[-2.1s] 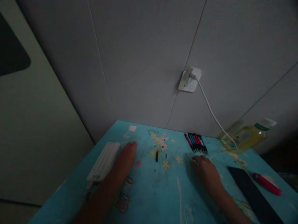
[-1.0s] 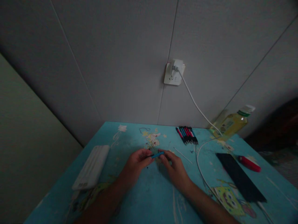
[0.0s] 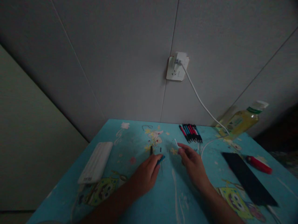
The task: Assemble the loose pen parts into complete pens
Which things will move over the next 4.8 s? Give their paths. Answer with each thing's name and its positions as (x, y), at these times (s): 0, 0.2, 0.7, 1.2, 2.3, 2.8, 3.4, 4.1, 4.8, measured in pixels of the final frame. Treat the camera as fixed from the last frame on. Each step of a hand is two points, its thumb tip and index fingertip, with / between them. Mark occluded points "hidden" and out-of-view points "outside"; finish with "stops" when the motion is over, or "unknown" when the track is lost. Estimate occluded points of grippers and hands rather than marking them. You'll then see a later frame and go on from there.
blue pen barrel: (160, 161) (161, 164) (161, 165) (162, 165) (150, 156) (145, 155) hidden hidden hidden
white ink refill: (177, 144) (176, 152) (172, 153) (167, 157) (155, 149) (146, 150) (150, 154) (149, 155) (148, 155)
left hand: (159, 167)/(164, 157) (161, 170)/(167, 160) (161, 170)/(167, 159) (162, 170)/(167, 163) (153, 157)/(156, 151) (150, 152)/(151, 147) (153, 156)/(154, 156) stops
right hand: (180, 150)/(177, 146) (179, 152)/(176, 148) (173, 156)/(170, 153) (169, 159)/(168, 159) (164, 154)/(162, 154) (163, 149)/(163, 151) (163, 152)/(160, 151) (162, 153)/(160, 151) (159, 153)/(156, 145)

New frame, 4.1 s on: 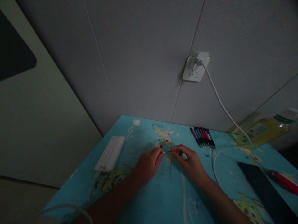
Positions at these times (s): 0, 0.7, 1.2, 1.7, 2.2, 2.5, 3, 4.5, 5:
blue pen barrel: hidden hidden hidden (159, 163) (161, 166) hidden hidden hidden (166, 163)
white ink refill: (163, 152) (163, 152) (165, 155) (168, 158) (168, 162) hidden hidden hidden hidden
black pen grip section: (161, 147) hidden hidden (179, 159) (175, 162) (175, 165) (176, 168) (177, 170) (173, 161)
silver pen tip cone: (207, 155) (207, 155) (207, 155) (207, 155) (207, 155) (207, 155) (207, 155) (207, 155) (196, 159)
left hand: (163, 155)/(164, 155) (164, 155)/(165, 155) (159, 147)/(161, 148) (167, 160)/(166, 166) (168, 165)/(169, 166) (171, 171)/(175, 162) (170, 170)/(175, 166) (172, 173)/(172, 171) (169, 166)/(169, 160)
right hand: (174, 153)/(171, 151) (170, 153)/(167, 145) (159, 149)/(160, 149) (186, 164)/(179, 157) (183, 169)/(175, 162) (182, 169)/(175, 161) (181, 167)/(176, 165) (181, 165)/(183, 182) (209, 157)/(208, 155)

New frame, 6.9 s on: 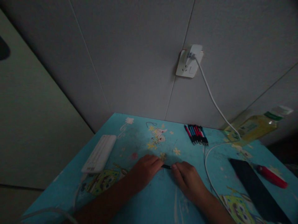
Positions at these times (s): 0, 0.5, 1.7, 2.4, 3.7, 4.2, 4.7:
black pen grip section: (167, 167) (166, 165) (161, 166) (159, 170) hidden hidden hidden
left hand: (163, 169)/(161, 170) (162, 166)/(164, 162) (156, 153)/(147, 136) (159, 157)/(155, 139) (149, 127)/(151, 127) unknown
right hand: (172, 168)/(175, 178) (171, 168)/(168, 167) (165, 171)/(159, 181) (160, 177)/(160, 181) (191, 137)/(199, 131) unknown

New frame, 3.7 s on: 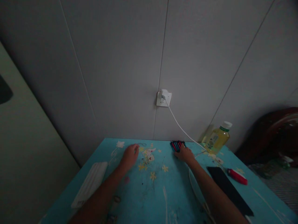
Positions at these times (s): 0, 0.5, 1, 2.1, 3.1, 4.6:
bunch of red and blue pens: (178, 147) hidden hidden (169, 172) (147, 180) (149, 181)

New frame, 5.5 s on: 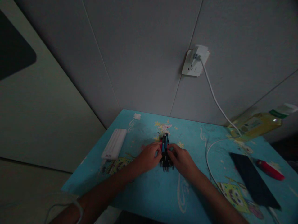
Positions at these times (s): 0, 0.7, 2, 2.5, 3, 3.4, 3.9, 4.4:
left hand: (160, 152)/(163, 155) (165, 153)/(167, 157) (169, 151)/(171, 153) (169, 152)/(172, 155) (168, 152)/(171, 153) (168, 148)/(169, 152) (170, 145)/(171, 149) (170, 147)/(171, 149)
right hand: (169, 151)/(166, 148) (175, 151)/(172, 150) (175, 151)/(174, 149) (175, 151)/(175, 150) (173, 149)/(170, 147) (174, 148)/(171, 148) (174, 150)/(168, 148) (171, 146)/(168, 143)

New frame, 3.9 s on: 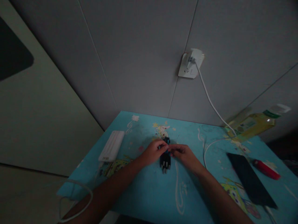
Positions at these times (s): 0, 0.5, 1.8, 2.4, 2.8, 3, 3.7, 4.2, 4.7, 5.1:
right hand: (171, 151)/(166, 149) (169, 147)/(165, 144) (170, 152)/(164, 150) (172, 150)/(166, 146) (170, 145)/(166, 143) (170, 145)/(167, 142) (170, 155)/(164, 150) (170, 155)/(164, 147) (167, 148)/(165, 151) (173, 148)/(171, 151)

